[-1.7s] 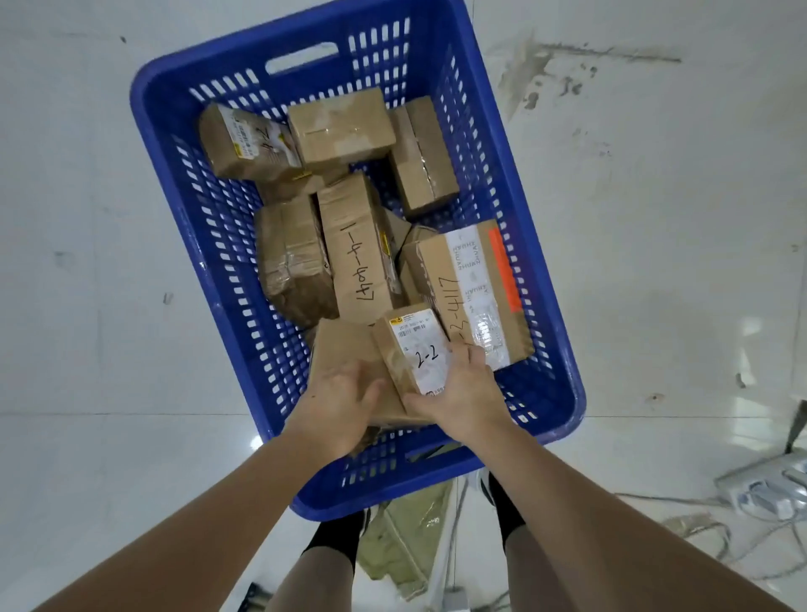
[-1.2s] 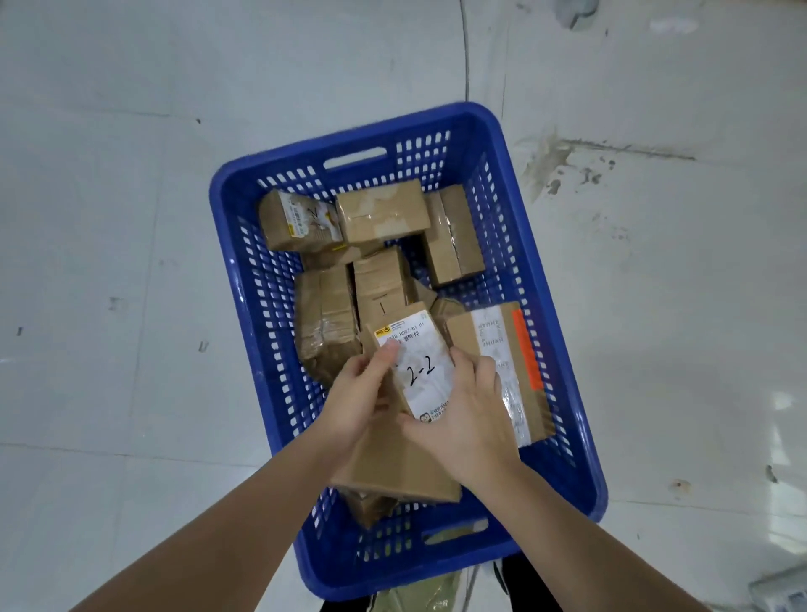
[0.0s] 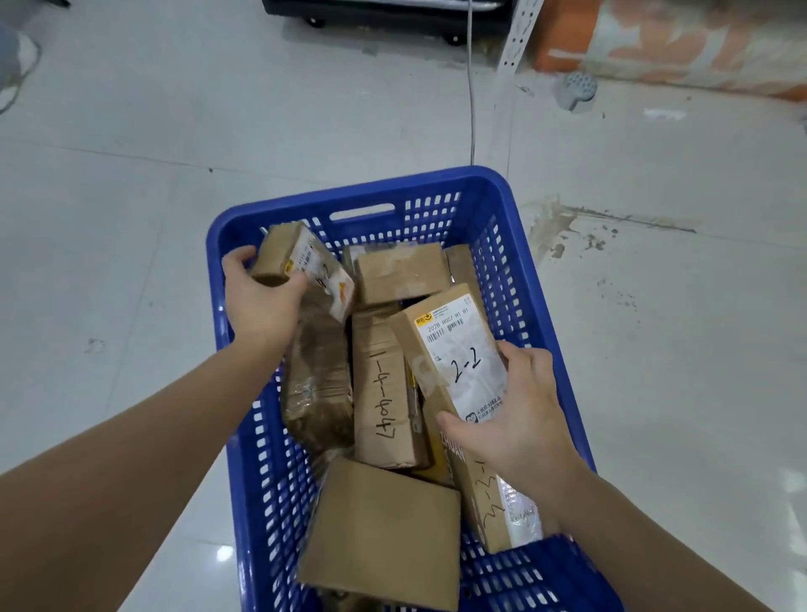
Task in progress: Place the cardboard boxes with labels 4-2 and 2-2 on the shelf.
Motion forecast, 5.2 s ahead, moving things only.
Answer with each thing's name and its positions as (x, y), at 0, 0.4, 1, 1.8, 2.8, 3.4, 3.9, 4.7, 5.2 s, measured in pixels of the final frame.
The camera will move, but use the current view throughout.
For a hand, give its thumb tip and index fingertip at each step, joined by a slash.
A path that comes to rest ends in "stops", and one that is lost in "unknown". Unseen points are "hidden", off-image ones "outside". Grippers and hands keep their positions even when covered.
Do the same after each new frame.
small cardboard box with white label marked 2-2: (454, 357) (454, 326) hidden hidden hidden hidden hidden hidden hidden
small cardboard box with torn label marked 4-2: (304, 269) (317, 327) hidden hidden hidden hidden hidden hidden hidden
left hand: (300, 270)/(253, 245) (287, 283)/(306, 275) unknown
right hand: (435, 422)/(490, 344) (406, 408)/(476, 311) unknown

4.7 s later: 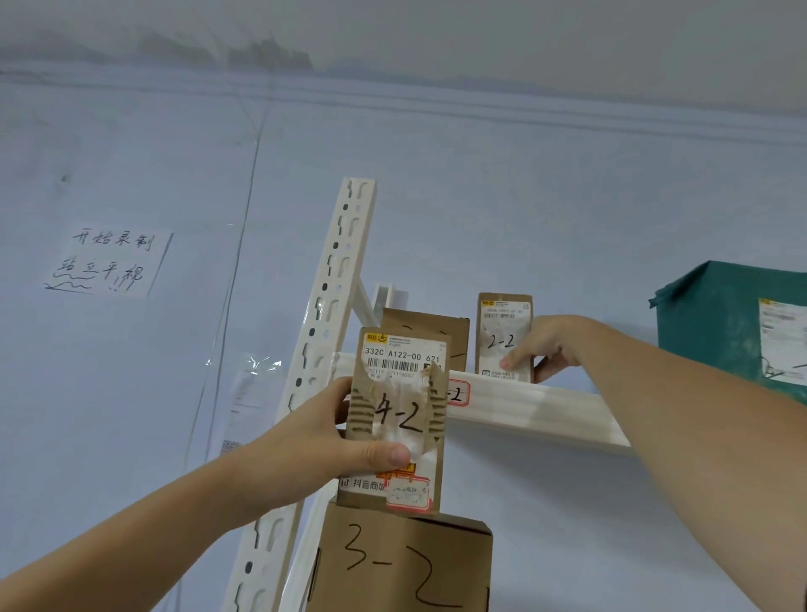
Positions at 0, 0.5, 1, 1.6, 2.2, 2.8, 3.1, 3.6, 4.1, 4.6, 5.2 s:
small cardboard box with torn label marked 4-2: (395, 419) (403, 463) outside hidden hidden hidden hidden outside outside outside outside
left hand: (413, 454)/(396, 389) (416, 505)/(400, 430) outside/(620, 567) unknown
right hand: (505, 375)/(508, 363) (509, 371)/(541, 360) (711, 502)/(683, 419) unknown

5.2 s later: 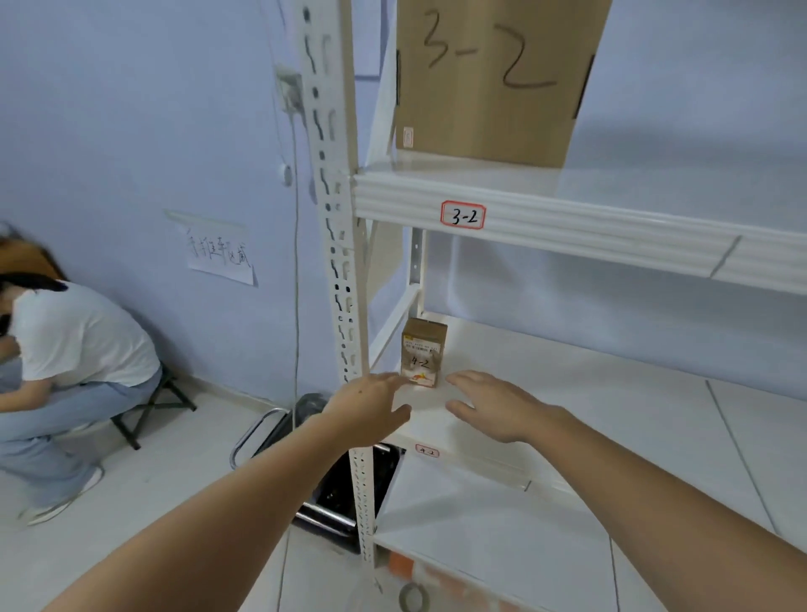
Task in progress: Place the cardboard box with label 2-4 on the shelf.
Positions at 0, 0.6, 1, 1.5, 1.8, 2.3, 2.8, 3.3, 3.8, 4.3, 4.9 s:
left hand: (412, 404)/(409, 375) outside unknown
right hand: (449, 400)/(449, 374) outside unknown

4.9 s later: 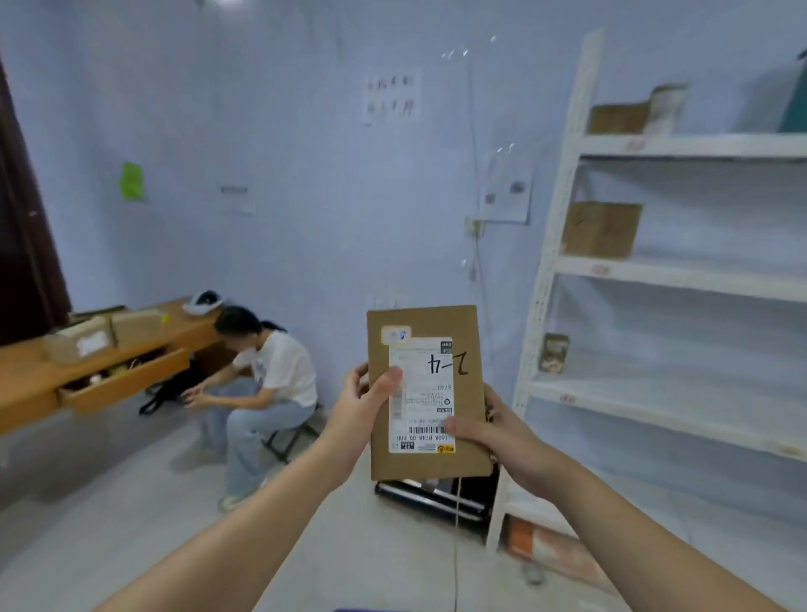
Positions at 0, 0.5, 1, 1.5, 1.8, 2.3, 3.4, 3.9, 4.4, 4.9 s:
flat cardboard box marked 2-4: (427, 392) (456, 430) (606, 288) outside outside outside outside outside outside outside
left hand: (405, 373)/(388, 369) (449, 357)/(451, 296) (554, 281)/(504, 297) outside outside outside outside outside outside outside
right hand: (438, 430)/(449, 380) (496, 448)/(476, 358) (614, 334)/(611, 317) outside outside outside outside outside outside outside

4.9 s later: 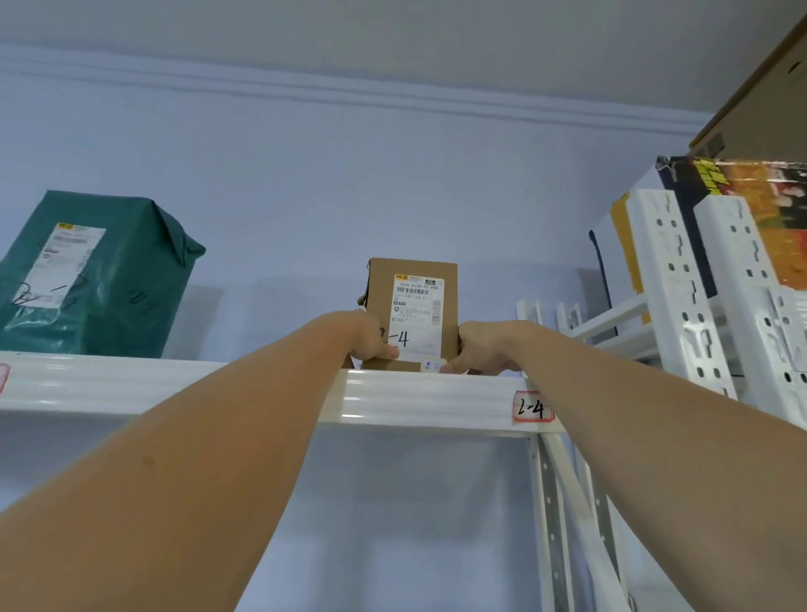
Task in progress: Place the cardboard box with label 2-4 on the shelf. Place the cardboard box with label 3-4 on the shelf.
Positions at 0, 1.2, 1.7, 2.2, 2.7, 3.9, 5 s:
flat cardboard box marked 2-4: (411, 317) (434, 314) hidden hidden hidden hidden hidden
left hand: (401, 346)/(384, 336) (79, 376)/(81, 336) unknown
right hand: (437, 372)/(441, 360) (88, 406)/(111, 368) unknown

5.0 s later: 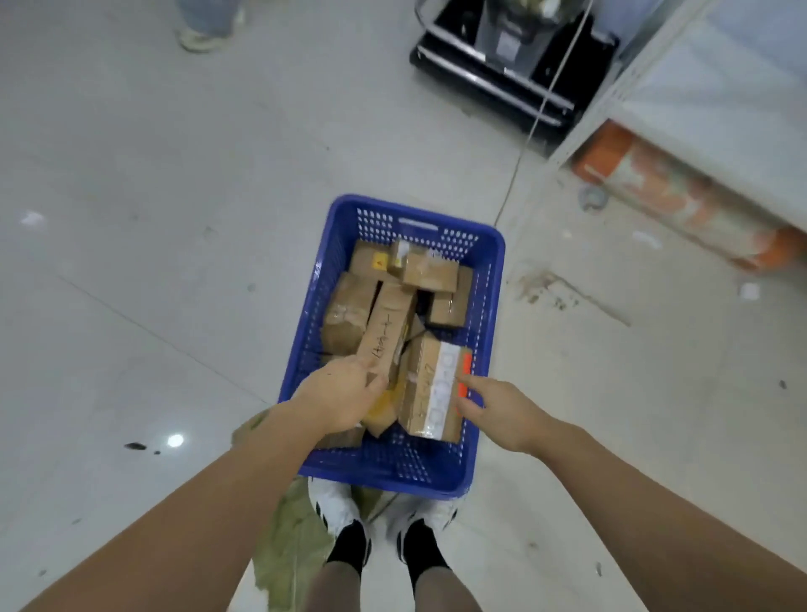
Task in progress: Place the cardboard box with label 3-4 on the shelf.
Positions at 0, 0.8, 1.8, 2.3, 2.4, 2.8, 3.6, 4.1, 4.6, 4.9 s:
ZHUAN cardboard box with orange patch marked 3-4: (435, 389) (436, 378) (496, 254) hidden hidden hidden hidden hidden hidden hidden
left hand: (381, 373)/(374, 364) (429, 373)/(413, 376) (447, 216)/(418, 260) unknown
right hand: (448, 396)/(453, 375) (428, 402)/(458, 382) (543, 287)/(572, 221) unknown

